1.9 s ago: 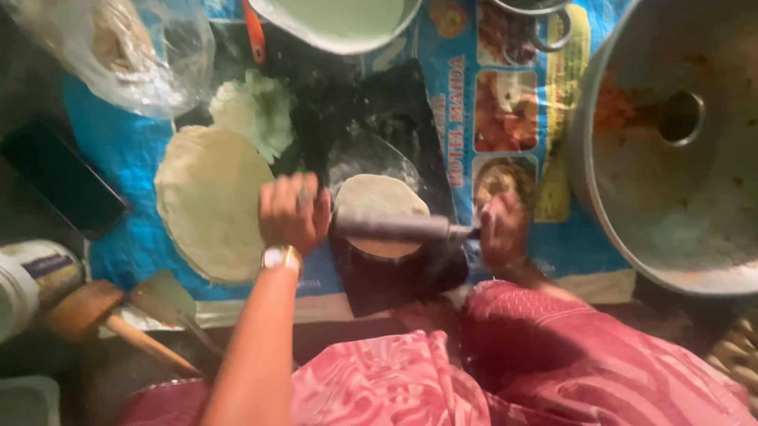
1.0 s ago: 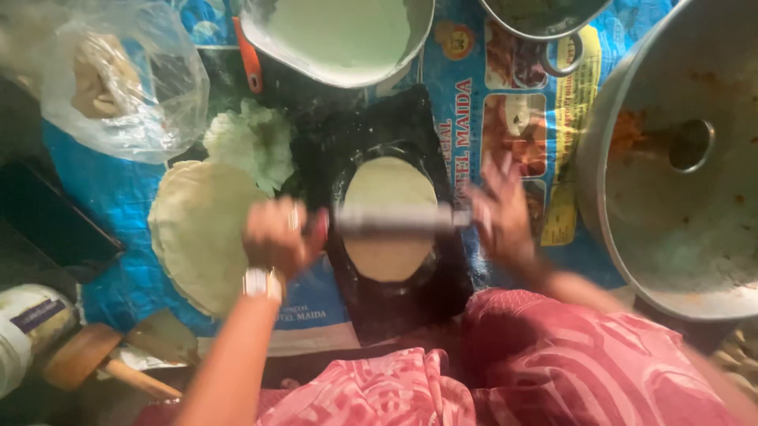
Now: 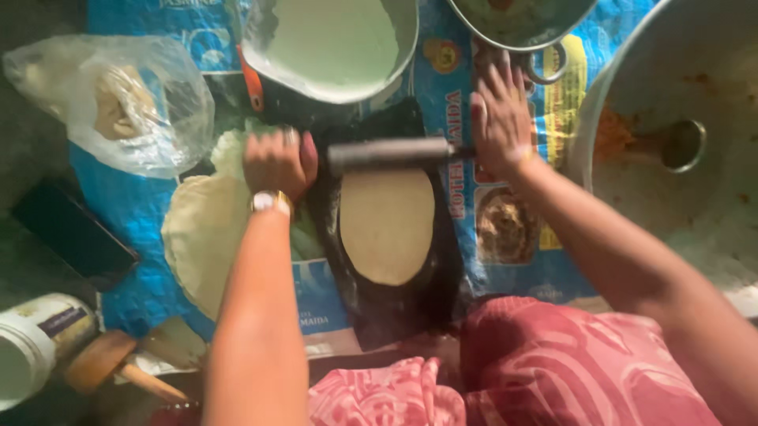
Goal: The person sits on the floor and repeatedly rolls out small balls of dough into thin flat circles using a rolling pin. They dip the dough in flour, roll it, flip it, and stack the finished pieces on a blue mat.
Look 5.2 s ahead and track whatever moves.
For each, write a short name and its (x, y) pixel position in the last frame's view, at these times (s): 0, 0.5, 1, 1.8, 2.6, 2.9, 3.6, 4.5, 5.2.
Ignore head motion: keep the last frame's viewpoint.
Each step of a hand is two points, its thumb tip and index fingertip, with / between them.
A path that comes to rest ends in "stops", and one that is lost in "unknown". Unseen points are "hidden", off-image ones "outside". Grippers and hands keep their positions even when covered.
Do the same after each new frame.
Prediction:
dark rolling pin: (388, 154) (382, 224) (385, 280) hidden hidden hidden (412, 229) (405, 180) (371, 183)
single oval dough sheet: (386, 225) (386, 225) (386, 225) (390, 229) (387, 248) (397, 159) (395, 219) stops
left hand: (305, 147)/(293, 158) (302, 223)/(294, 236) (325, 272)/(318, 293) (455, 343)/(444, 336) (458, 344)/(439, 358) (444, 339)/(429, 352) (339, 242)/(317, 223) (331, 182)/(308, 145) (298, 170)/(284, 164)
right hand: (475, 119)/(475, 93) (458, 191)/(451, 169) (458, 232)/(434, 197) (421, 176)/(389, 171) (448, 299)/(418, 282) (405, 261)/(388, 212) (484, 160)/(478, 125) (471, 161)/(474, 133) (449, 158)/(444, 129)

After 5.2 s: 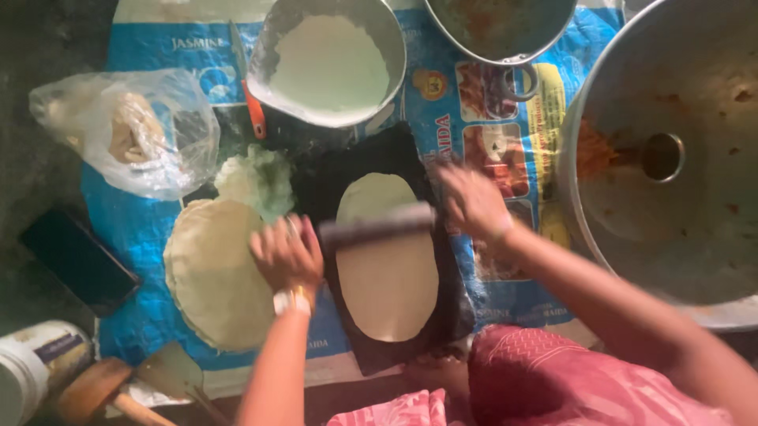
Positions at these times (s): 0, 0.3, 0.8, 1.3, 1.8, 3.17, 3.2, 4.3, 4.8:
dark rolling pin: (377, 226) (424, 363) (449, 380) (455, 366) (434, 333) (413, 321) (407, 304) (445, 368) (445, 368)
single oval dough sheet: (386, 258) (386, 258) (402, 264) (373, 246) (386, 279) (386, 279) (386, 279) (400, 283) (279, 307)
left hand: (305, 217)/(293, 213) (370, 371)/(366, 383) (415, 388)/(409, 402) (434, 425)/(406, 409) (375, 385)/(362, 360) (346, 357)/(321, 330) (331, 330)/(303, 305) (385, 391)/(377, 392) (218, 385)/(251, 358)
right hand: (451, 198)/(444, 172) (471, 287)/(446, 246) (419, 228)/(406, 227) (424, 307)/(391, 284) (483, 281)/(466, 254) (486, 301)/(484, 265) (478, 279)/(474, 245) (428, 228)/(430, 203) (315, 295)/(284, 284)

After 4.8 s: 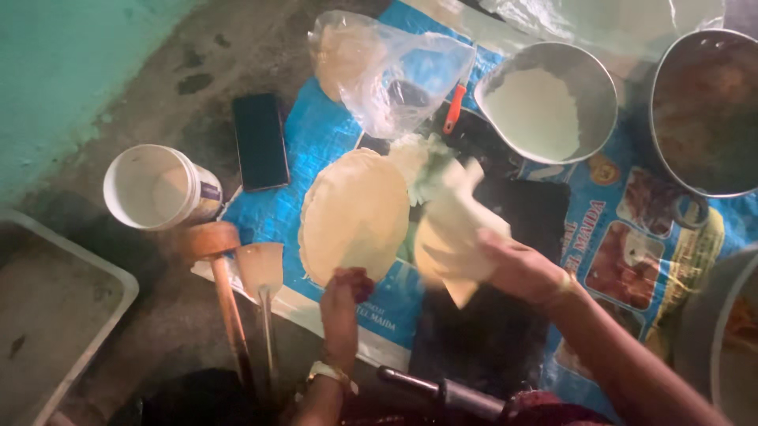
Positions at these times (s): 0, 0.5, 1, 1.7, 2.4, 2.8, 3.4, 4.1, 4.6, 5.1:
single oval dough sheet: (459, 234) (357, 219) (361, 216) hidden hidden hidden hidden hidden hidden hidden
stack of dough sheets: (354, 220) (354, 220) (366, 219) (400, 223) (507, 299) (507, 287) stops
orange-handled knife: (458, 95) (458, 95) (458, 95) (458, 95) (458, 95) (484, 89) (518, 252) (527, 272) (518, 275) (527, 287)
left hand: (333, 275)/(359, 276) (324, 275)/(306, 271) (341, 268)/(314, 265) (369, 262)/(350, 254) (444, 294)/(437, 286) (427, 297)/(423, 291) (430, 259)/(427, 254) (505, 270)/(503, 232) (507, 277)/(534, 243) (512, 274)/(535, 250)
right hand: (477, 247)/(445, 230) (413, 290)/(382, 271) (394, 169)/(402, 151) (446, 195)/(441, 176) (536, 249)/(541, 230) (461, 130)/(466, 105) (520, 287)/(526, 249) (533, 314)/(532, 269) (525, 315)/(521, 275) (530, 333)/(528, 290)

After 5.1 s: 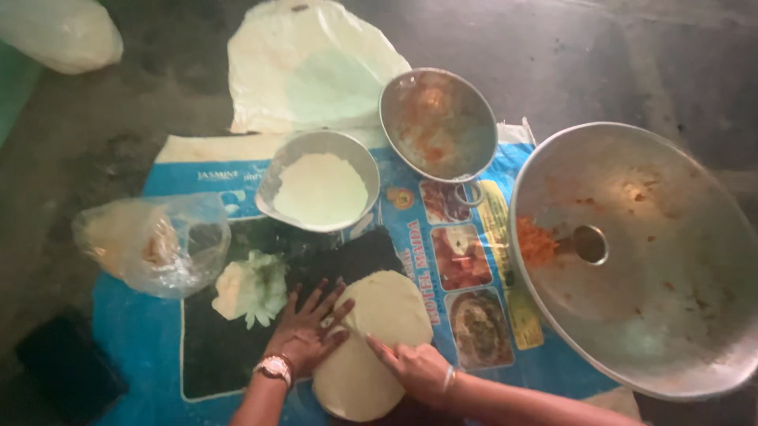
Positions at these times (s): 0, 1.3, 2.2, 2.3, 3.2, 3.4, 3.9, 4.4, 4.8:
dark rolling pin: outside outside outside outside outside outside (436, 282) (456, 256) (456, 256)
stack of dough sheets: (372, 344) (372, 344) (358, 332) (354, 331) (347, 365) (345, 368) (349, 369) (373, 348) (341, 333)
orange-handled knife: (366, 337) (373, 346) (412, 233) stops
black rectangular board: (361, 325) (361, 325) (361, 325) (361, 325) (361, 325) (361, 325) (361, 325) (361, 325) (370, 344)
left hand: (346, 338)/(351, 304) (368, 366)/(376, 320) (324, 348)/(292, 332) (323, 357)/(289, 346) (319, 372)/(311, 349) (327, 366)/(323, 341) (338, 359)/(335, 342) (379, 369)/(380, 337) (358, 355)/(361, 322)
right hand: (396, 371)/(371, 338) (409, 376)/(382, 345) (392, 295)/(401, 260) (373, 291)/(387, 256) outside outside (441, 312)/(454, 287) (465, 398)/(444, 364) (468, 391)/(431, 347)

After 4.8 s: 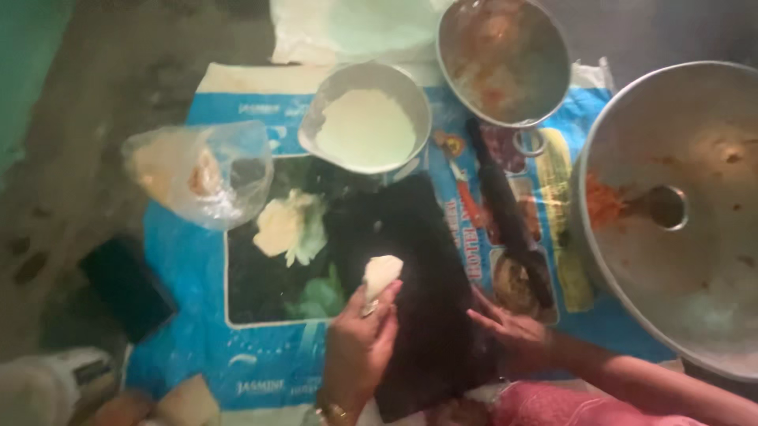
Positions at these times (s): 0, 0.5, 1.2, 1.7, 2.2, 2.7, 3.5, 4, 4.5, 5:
stack of dough sheets: (381, 279) (359, 251) (552, 222) outside outside outside (468, 329) (462, 336) (500, 317) (488, 301)
black rectangular board: (409, 293) (333, 260) (363, 280) stops
large steel basin: (675, 219) (675, 219) (675, 219) (675, 219) (675, 219) (675, 219) (752, 233) (701, 236) (711, 253) (708, 248)
left hand: (400, 303)/(405, 269) (377, 286)/(383, 249) (564, 223)/(554, 176) outside outside outside (470, 412)/(438, 352) outside/(419, 380) (477, 350)/(457, 311) (408, 322)/(420, 311)
right hand: (505, 349)/(470, 303) (408, 362)/(385, 300) (636, 224)/(574, 199) outside outside outside (604, 294)/(618, 268) (590, 310)/(585, 300) (621, 352)/(618, 328) (550, 300)/(544, 281)

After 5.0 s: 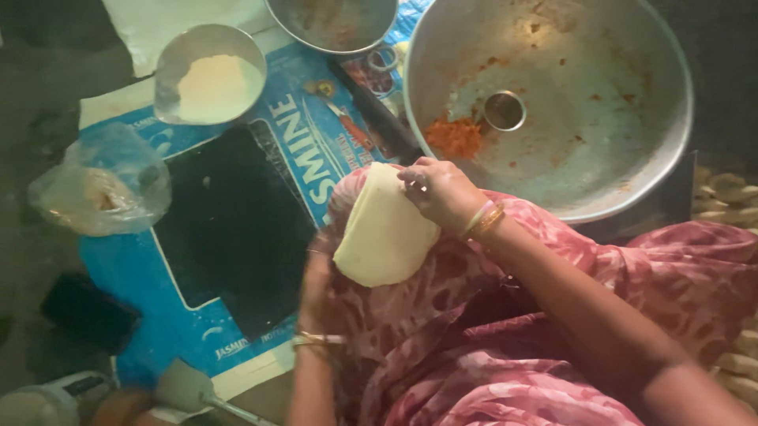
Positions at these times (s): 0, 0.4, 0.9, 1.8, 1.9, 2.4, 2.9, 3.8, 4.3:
half-round dough piece: hidden (396, 225) (365, 282) (381, 169) (386, 163) (455, 164) (473, 213) (489, 276) (543, 219)
left hand: (320, 256)/(332, 244) (325, 322)/(320, 302) (278, 197)/(332, 155) (352, 131)/(399, 112) (359, 128)/(406, 110) (428, 134)/(474, 117) (448, 183)/(490, 166) (476, 251)/(503, 238) (507, 185)/(551, 190)
right hand: (404, 190)/(395, 177) (402, 205)/(402, 181) (382, 246)/(342, 223) (490, 136)/(487, 135) (491, 133)/(488, 132) (465, 177)/(458, 151) (515, 186)/(513, 138) (433, 269)/(426, 264) (604, 200)/(590, 176)

